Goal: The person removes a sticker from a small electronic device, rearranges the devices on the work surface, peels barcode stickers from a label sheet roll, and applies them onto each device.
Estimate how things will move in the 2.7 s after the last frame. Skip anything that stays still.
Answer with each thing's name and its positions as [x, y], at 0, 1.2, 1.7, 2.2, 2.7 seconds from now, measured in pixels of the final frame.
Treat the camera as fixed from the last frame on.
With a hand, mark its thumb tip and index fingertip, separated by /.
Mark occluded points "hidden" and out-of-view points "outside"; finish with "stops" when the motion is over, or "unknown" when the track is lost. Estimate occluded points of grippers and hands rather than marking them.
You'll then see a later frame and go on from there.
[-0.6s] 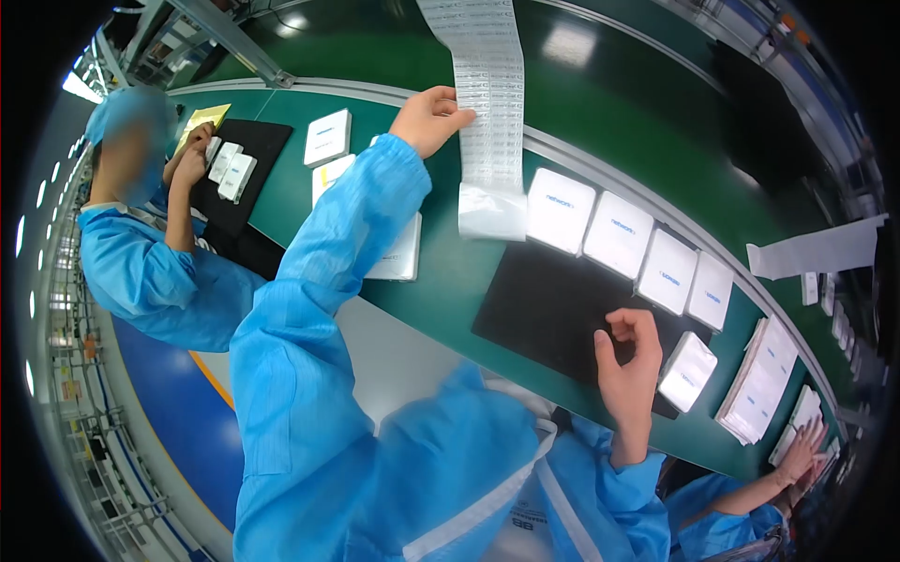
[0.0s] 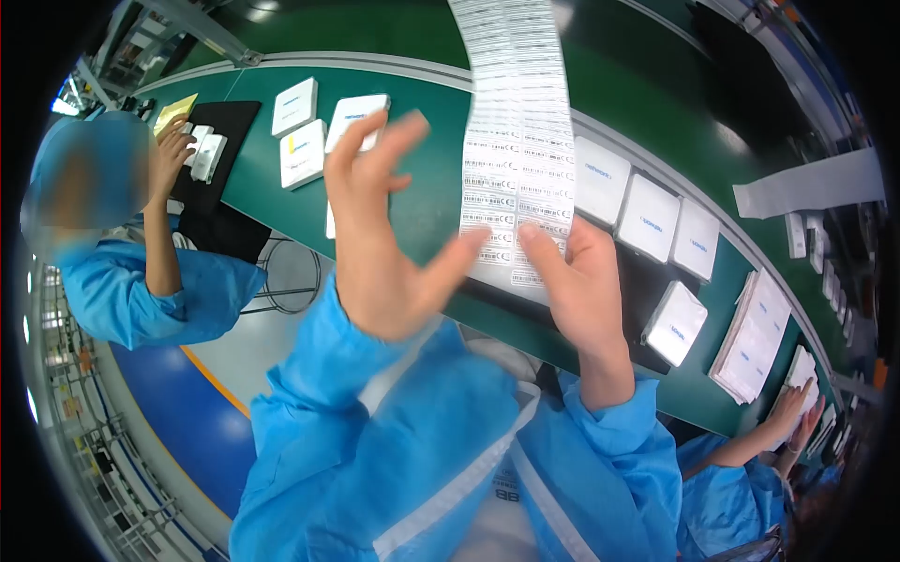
long white barcode label sheet: [517, 155] [548, 164] [555, 107] [425, 121] [425, 121]
small barcode sticker: hidden [562, 264] [653, 265] [715, 315] [696, 331]
left hand: [462, 208]/[418, 114] [535, 270]/[532, 251] [488, 242]/[481, 216] [634, 353]/[667, 286] [640, 345]/[679, 292]
right hand: [519, 231]/[499, 207] [564, 284]/[566, 259] [653, 280]/[651, 272] [690, 342]/[717, 325] [683, 348]/[698, 332]

